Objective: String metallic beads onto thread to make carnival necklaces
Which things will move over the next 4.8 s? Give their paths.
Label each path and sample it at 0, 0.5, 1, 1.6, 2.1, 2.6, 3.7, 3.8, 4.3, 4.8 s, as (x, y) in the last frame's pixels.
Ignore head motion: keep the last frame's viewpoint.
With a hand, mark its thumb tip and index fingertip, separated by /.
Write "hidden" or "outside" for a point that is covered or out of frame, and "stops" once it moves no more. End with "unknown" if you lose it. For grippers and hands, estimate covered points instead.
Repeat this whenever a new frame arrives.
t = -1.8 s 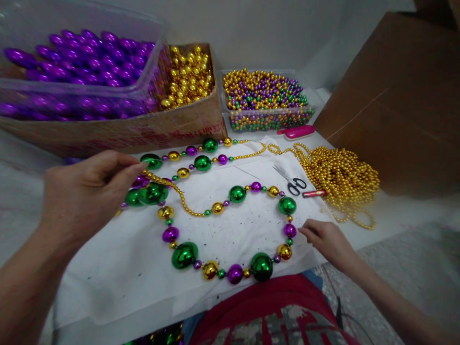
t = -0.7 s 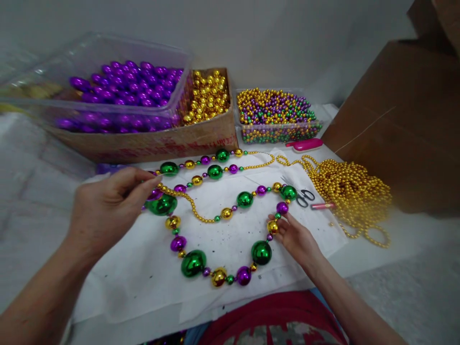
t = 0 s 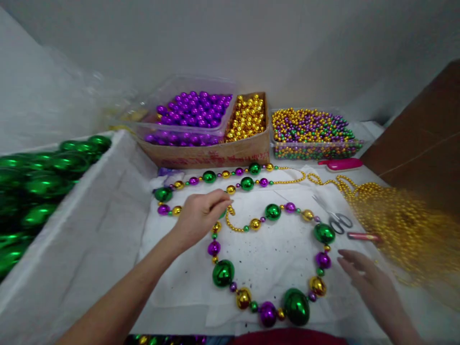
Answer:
green, purple and gold bead necklace: (256, 225) (266, 251) (245, 231) (262, 214) (269, 227) (260, 251) (272, 245) (273, 243) (275, 244) (299, 240)
left hand: (228, 202)/(227, 207) (242, 224)/(241, 227) (218, 153)/(215, 160) (218, 190)/(213, 198) (237, 244)/(234, 251) (237, 255)/(238, 264) (261, 271)/(279, 257) (263, 270)/(281, 256) (271, 269)/(291, 254) (287, 178)/(306, 174)
right hand: (335, 257)/(333, 252) (252, 226)/(253, 237) (253, 144)/(241, 145) (243, 182)/(244, 188) (258, 234)/(261, 241) (273, 233)/(274, 241) (289, 228)/(292, 241) (294, 227)/(297, 241) (300, 226)/(306, 240) (340, 134)/(348, 166)

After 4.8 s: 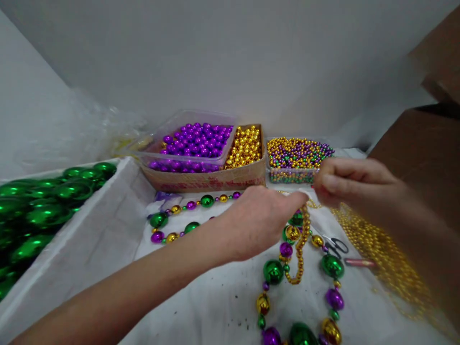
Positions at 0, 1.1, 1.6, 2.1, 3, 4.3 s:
green, purple and gold bead necklace: (298, 268) (307, 263) (280, 315) (282, 327) (324, 276) (307, 289)
left hand: (286, 208)/(302, 205) (238, 211)/(248, 203) (258, 265)/(244, 289) (255, 287)/(273, 280) unknown
right hand: (322, 181)/(332, 203) (273, 165)/(293, 186) (269, 221)/(290, 231) (275, 233)/(292, 247) (302, 207)/(331, 227) (295, 249)/(306, 262)

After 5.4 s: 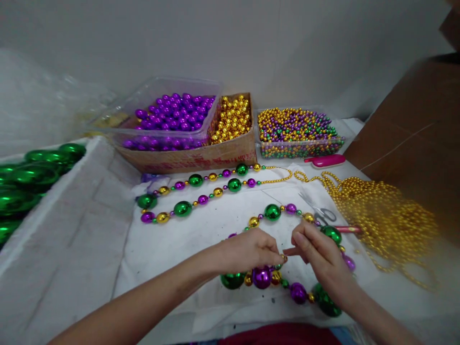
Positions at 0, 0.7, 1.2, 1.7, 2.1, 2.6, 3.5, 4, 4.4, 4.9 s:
green, purple and gold bead necklace: (284, 264) (293, 263) (303, 268) (301, 277) (290, 253) (282, 261) (269, 261) (268, 261) (272, 255) (274, 250)
left hand: (283, 260)/(276, 271) (290, 267)/(284, 269) (286, 287)/(279, 295) (281, 282)/(276, 290) (254, 244)/(255, 249) (244, 263)/(248, 264) (217, 279)/(222, 287) (209, 256)/(210, 268) (236, 262)/(237, 261) (234, 257)/(236, 272)
right hand: (295, 234)/(299, 252) (308, 295)/(305, 310) (303, 303)/(301, 320) (311, 260)/(301, 261) (275, 263)/(258, 273) (254, 254)/(257, 266) (239, 248)/(244, 262) (243, 242)/(250, 253) (242, 248)/(245, 259) (262, 242)/(257, 233)

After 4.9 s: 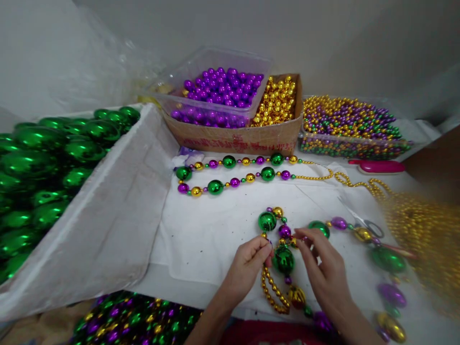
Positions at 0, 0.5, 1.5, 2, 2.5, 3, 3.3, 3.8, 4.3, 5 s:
green, purple and gold bead necklace: (318, 251) (307, 244) (302, 229) (320, 228) (324, 229) stops
left hand: (271, 246)/(271, 261) (222, 241)/(219, 255) (237, 237)/(235, 250) (269, 247)/(270, 258) (275, 243)/(280, 251) (281, 251)/(282, 258) (283, 253)/(279, 246) (282, 250)/(279, 246) (287, 255)/(283, 245) (282, 265)/(282, 271)
right hand: (304, 239)/(298, 228) (299, 253)/(285, 225) (300, 206)/(296, 203) (262, 256)/(269, 253) (286, 255)/(287, 261) (284, 258)/(286, 267) (284, 258)/(285, 266) (293, 255)/(294, 262) (290, 260)/(294, 271) (301, 254)/(307, 259)

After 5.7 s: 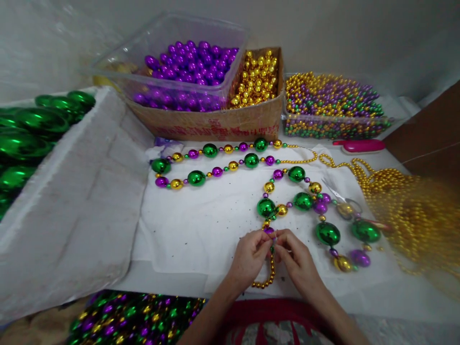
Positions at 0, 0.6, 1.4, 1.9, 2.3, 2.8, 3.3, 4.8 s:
left hand: (271, 242)/(272, 251) (272, 247)/(272, 255) (275, 249)/(272, 255) (265, 231)/(267, 245) (268, 234)/(270, 244) (282, 253)/(278, 249) (272, 241)/(273, 250) (277, 237)/(277, 253)
right hand: (277, 246)/(278, 254) (277, 250)/(274, 255) (279, 247)/(283, 256) (282, 259)/(271, 252) (279, 261)/(276, 269) (286, 250)/(286, 253) (286, 250)/(286, 252) (283, 246)/(281, 253)

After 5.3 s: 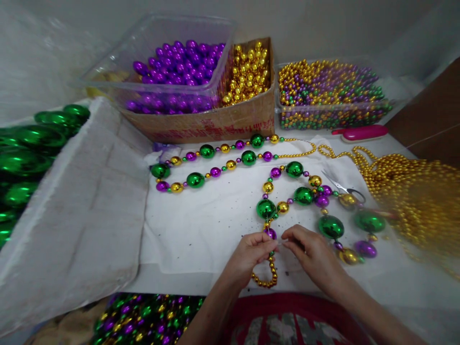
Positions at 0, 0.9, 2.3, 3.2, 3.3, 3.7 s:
left hand: (278, 242)/(277, 251) (279, 239)/(274, 247) (275, 247)/(272, 254) (279, 238)/(283, 241) (279, 239)/(282, 241) (263, 236)/(266, 241)
right hand: (285, 242)/(283, 245) (286, 247)/(286, 251) (279, 263)/(275, 274) (285, 239)/(278, 234) (281, 242)/(278, 241) (292, 243)/(292, 242)

